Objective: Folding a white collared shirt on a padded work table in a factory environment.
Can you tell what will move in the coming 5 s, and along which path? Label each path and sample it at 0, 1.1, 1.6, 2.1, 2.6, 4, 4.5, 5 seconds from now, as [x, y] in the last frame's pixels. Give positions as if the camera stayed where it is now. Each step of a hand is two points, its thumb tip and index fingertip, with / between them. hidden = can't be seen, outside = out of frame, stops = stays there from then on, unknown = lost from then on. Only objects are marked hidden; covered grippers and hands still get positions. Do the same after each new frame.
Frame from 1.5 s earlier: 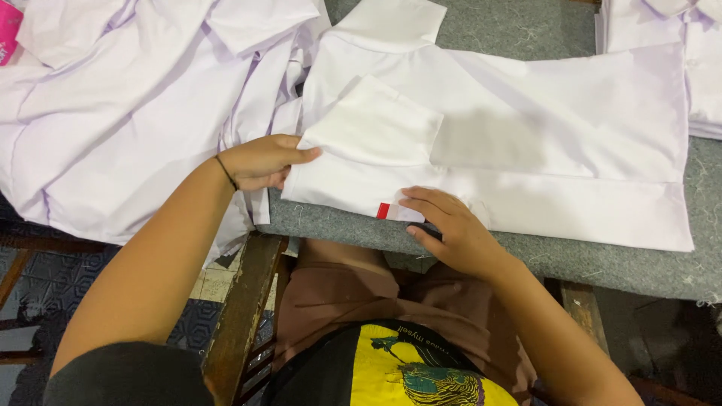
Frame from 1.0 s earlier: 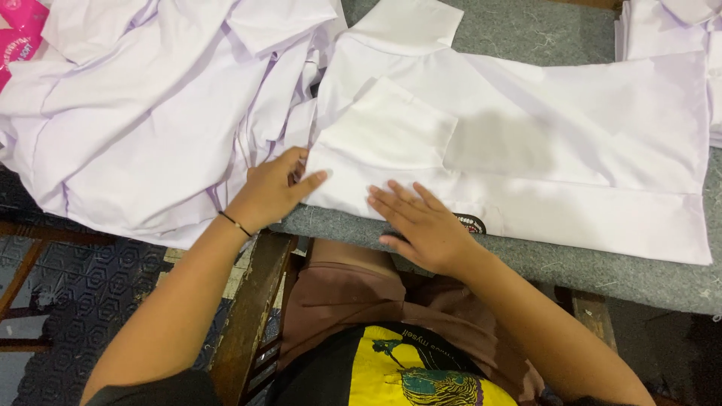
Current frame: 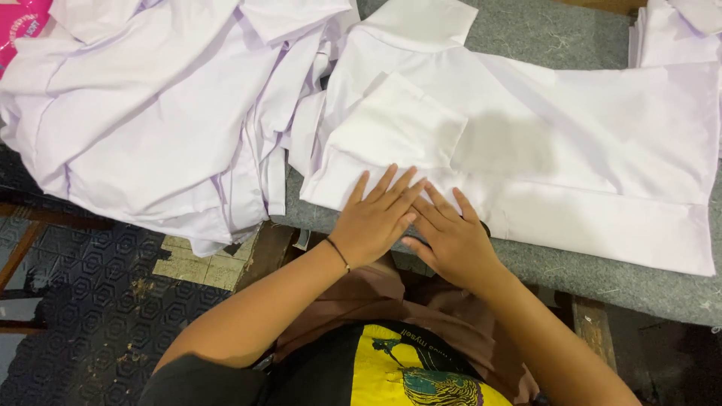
white collared shirt: [508, 156] [518, 145] [514, 143] [518, 147] [522, 146] [509, 161] [514, 153] [501, 149]
left hand: [409, 213]/[425, 181] [457, 203]/[465, 167] [455, 200]/[448, 162] [457, 201]/[452, 162] [417, 203]/[415, 163] [333, 205]/[317, 175] [385, 200]/[366, 155] [385, 198]/[358, 144]
right hand: [402, 241]/[403, 205] [458, 215]/[457, 182] [579, 220]/[604, 182] [563, 209]/[581, 178] [613, 223]/[635, 189] [672, 235]/[692, 221] [381, 177]/[364, 140] [413, 114]/[406, 84]

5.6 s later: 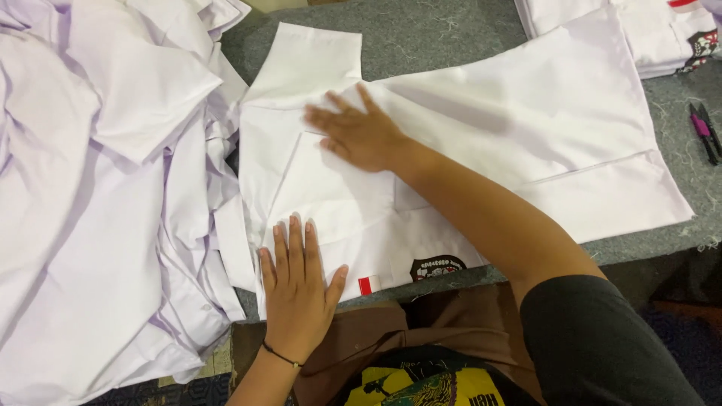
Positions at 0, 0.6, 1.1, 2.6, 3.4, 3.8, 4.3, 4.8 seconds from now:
left hand: [345, 269]/[309, 225] [344, 268]/[304, 225] [343, 270]/[305, 228] [308, 202]/[295, 155] [296, 142]/[279, 100] [318, 229]/[305, 188] [327, 233]/[302, 197] [330, 230]/[303, 194]
right hand: [321, 144]/[304, 120] [308, 170]/[282, 153] [305, 209]/[278, 190] [336, 141]/[339, 135] [360, 121]/[367, 124] [323, 229]/[305, 201] [336, 142]/[320, 118] [375, 142]/[366, 114]

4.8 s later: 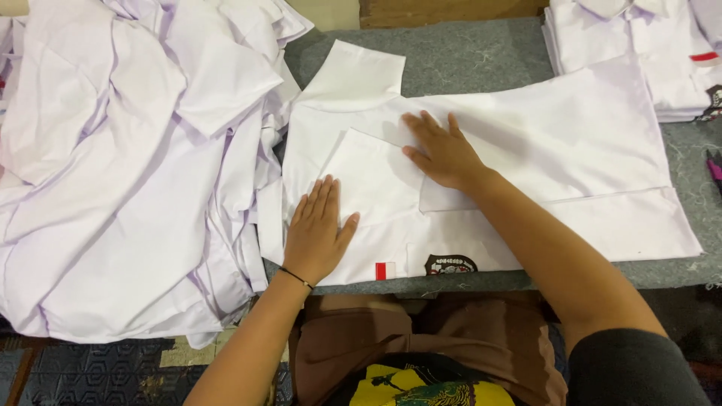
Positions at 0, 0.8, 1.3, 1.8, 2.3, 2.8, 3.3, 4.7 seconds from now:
left hand: [357, 217]/[337, 184] [371, 229]/[358, 199] [326, 224]/[323, 203] [353, 217]/[354, 182] [349, 213]/[329, 184] [402, 231]/[387, 193] stops
right hand: [406, 149]/[401, 124] [376, 173]/[375, 163] [368, 259]/[363, 249] [364, 227]/[356, 192] [404, 247]/[417, 202] [454, 247]/[457, 204] [709, 232]/outside [654, 224]/[676, 195]

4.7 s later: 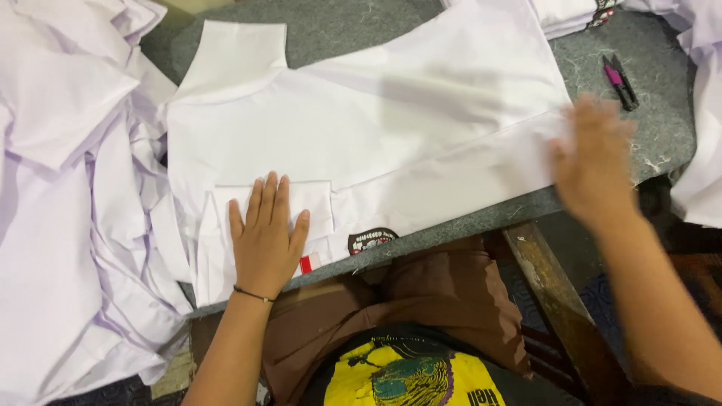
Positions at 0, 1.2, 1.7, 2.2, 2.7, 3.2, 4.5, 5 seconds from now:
white collared shirt: [372, 152] [367, 142] [377, 145] [378, 148] [378, 152] [371, 151] [380, 169] [374, 171]
left hand: [304, 213]/[284, 177] [198, 186]/[182, 157] [199, 91]/[174, 74] [216, 95]/[180, 82] [212, 96]/[182, 79] [182, 123]/[170, 104] [209, 169]/[184, 148] [211, 187]/[182, 137]
right hand: [547, 145]/[564, 110] [559, 86]/[555, 76] outside outside outside outside [420, 117]/[411, 109] [300, 138]/[289, 136]

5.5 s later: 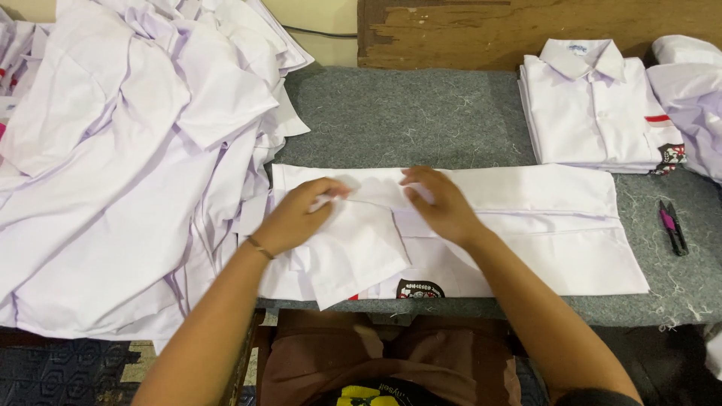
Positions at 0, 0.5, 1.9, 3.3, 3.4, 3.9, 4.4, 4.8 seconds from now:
left hand: [334, 209]/[351, 192] [389, 205]/[375, 178] [353, 199]/[342, 176] stops
right hand: [406, 191]/[400, 183] [421, 196]/[425, 169] [599, 175]/[610, 191] [624, 192]/[615, 199] [624, 180]/[626, 200] [598, 185]/[608, 196] [509, 183]/[516, 161] [455, 194]/[457, 168]

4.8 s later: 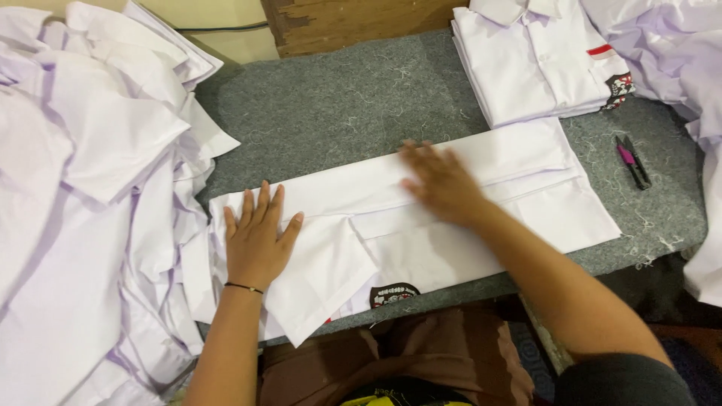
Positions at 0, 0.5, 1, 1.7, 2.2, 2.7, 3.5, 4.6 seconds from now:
right hand: [409, 181]/[405, 151] [557, 139]/[572, 113] [442, 194]/[438, 161] [526, 186]/[524, 177] [516, 189]/[520, 183] [515, 186]/[518, 179] [518, 174]/[517, 173] [567, 156]/[575, 161]

